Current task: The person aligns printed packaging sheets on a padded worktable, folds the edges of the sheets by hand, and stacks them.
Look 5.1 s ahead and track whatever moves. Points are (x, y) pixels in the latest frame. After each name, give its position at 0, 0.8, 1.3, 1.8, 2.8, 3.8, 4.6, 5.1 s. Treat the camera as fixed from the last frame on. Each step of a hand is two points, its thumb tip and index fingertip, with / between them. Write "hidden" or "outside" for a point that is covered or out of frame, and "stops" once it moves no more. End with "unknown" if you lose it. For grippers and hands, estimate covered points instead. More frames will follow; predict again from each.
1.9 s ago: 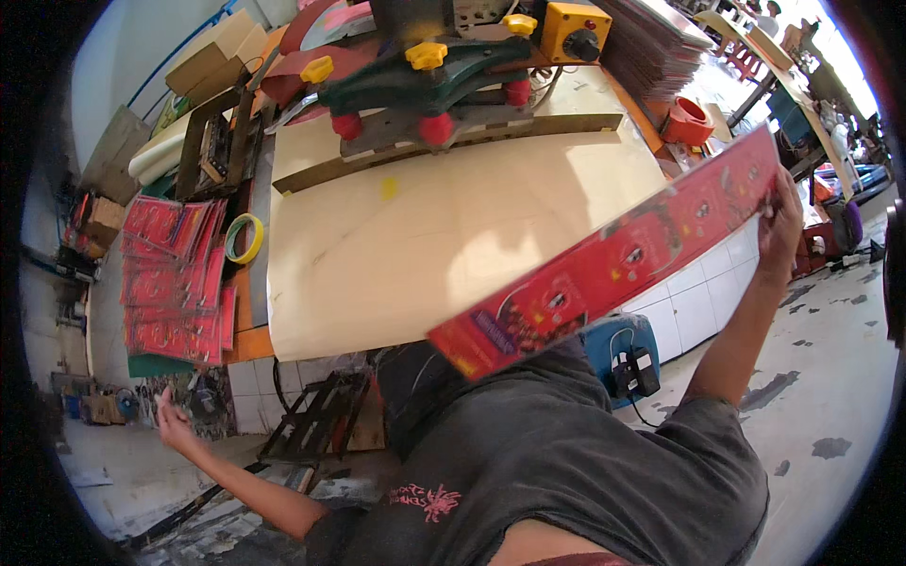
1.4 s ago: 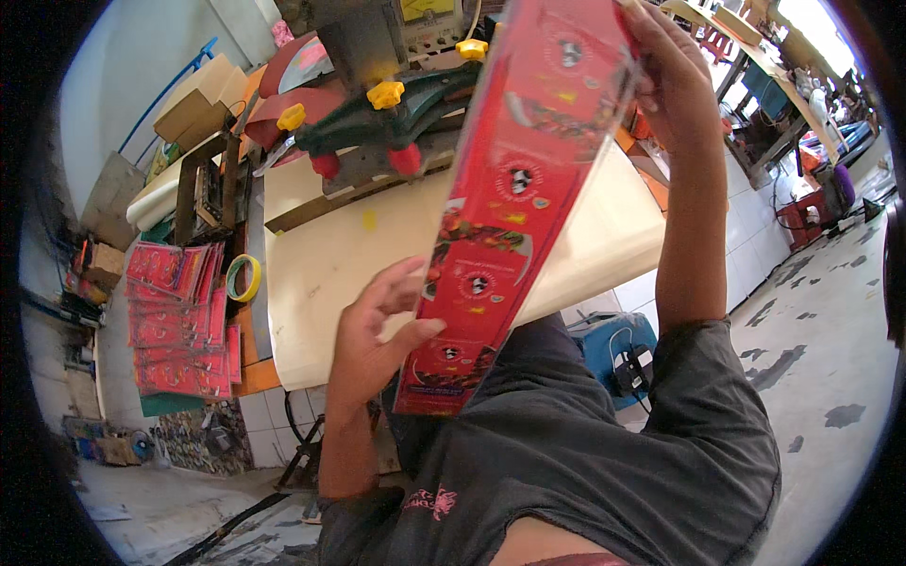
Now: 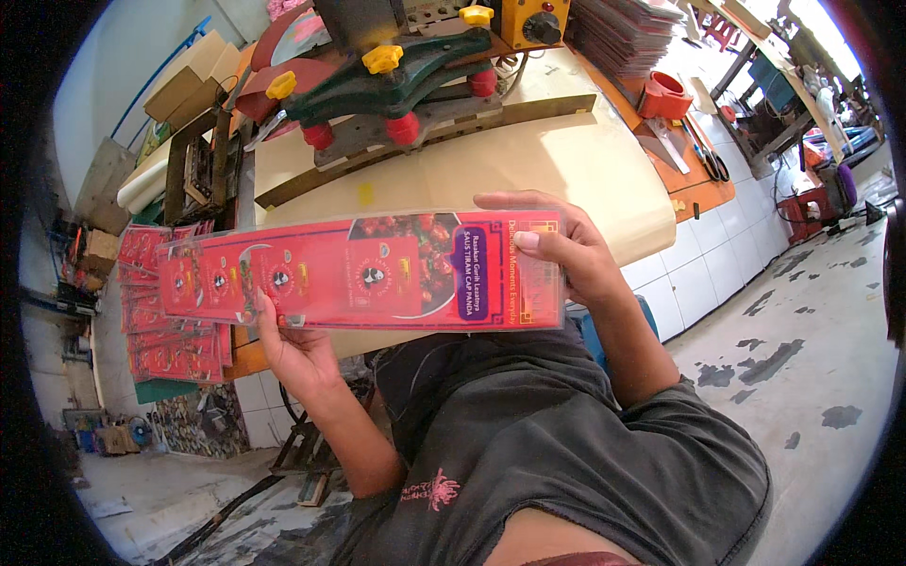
long red printed packaging sheet in clear plastic: (354, 272) (400, 253) (434, 261) (438, 262) (436, 218) (430, 178) (421, 179) (430, 176)
left hand: (257, 302)/(257, 281) (240, 319)/(243, 301) (251, 307)/(259, 272) (254, 290)/(258, 256) (276, 257)/(260, 237) (276, 221)/(273, 213) (281, 220)/(278, 215) (285, 211)/(283, 214)
right hand: (521, 240)/(489, 206) (594, 190)/(561, 186) (670, 183)/(650, 175) (658, 171)/(639, 168) (610, 155)/(615, 163) (588, 132)/(588, 128) (594, 129)/(595, 122) (599, 130)/(599, 123)

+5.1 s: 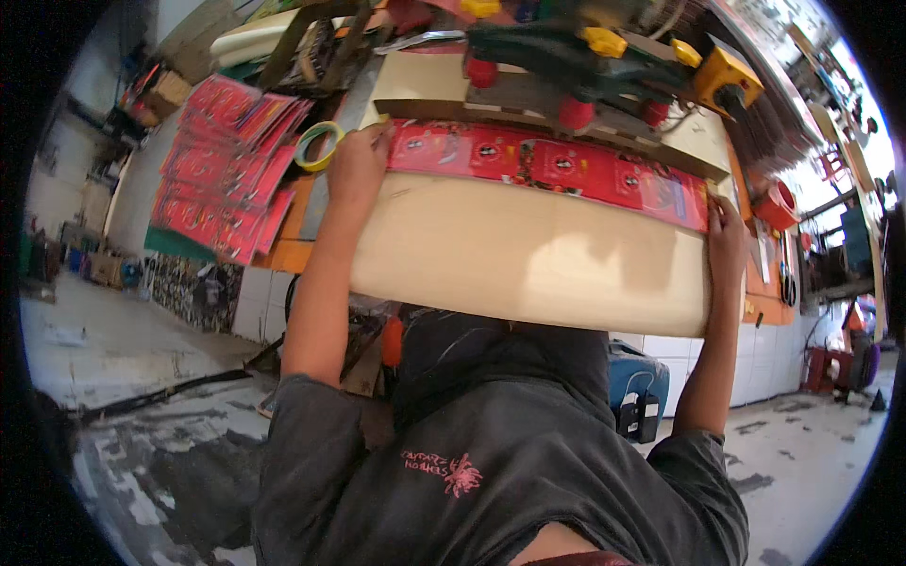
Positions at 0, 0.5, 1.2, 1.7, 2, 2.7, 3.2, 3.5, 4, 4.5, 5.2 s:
left hand: (391, 129)/(385, 130) (376, 136)/(372, 128) (377, 136)/(372, 128) (382, 135)/(373, 129) (384, 138)/(379, 132) (368, 164)/(366, 157) stops
right hand: (712, 202)/(712, 194) (703, 200)/(702, 196) (702, 199)/(702, 194) (706, 197)/(706, 192) (707, 199)/(708, 195) (709, 212)/(708, 204) stops

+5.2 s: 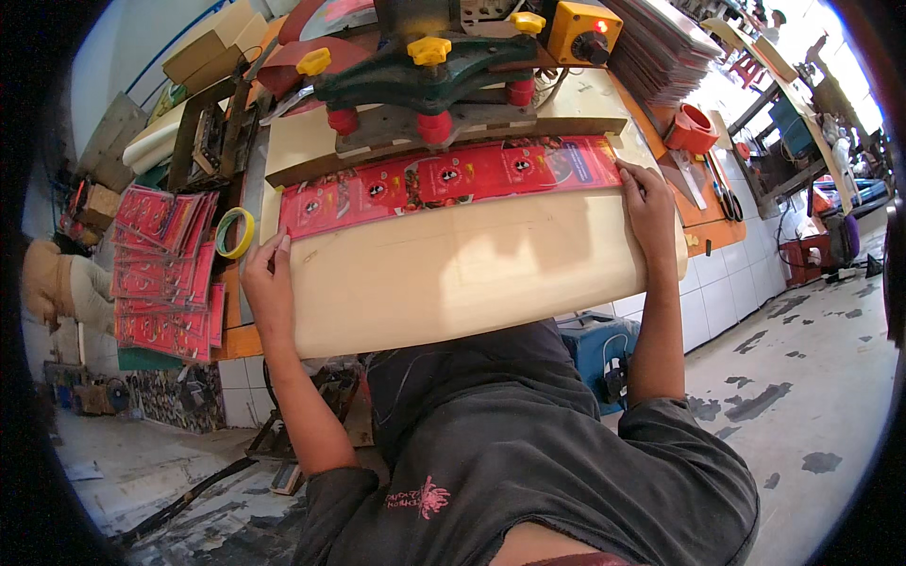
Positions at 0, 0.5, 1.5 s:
left hand: (284, 239)/(281, 233) (287, 237)/(277, 222) (293, 208)/(289, 198)
right hand: (625, 173)/(621, 163) (630, 170)/(626, 160) (614, 153)/(616, 147)

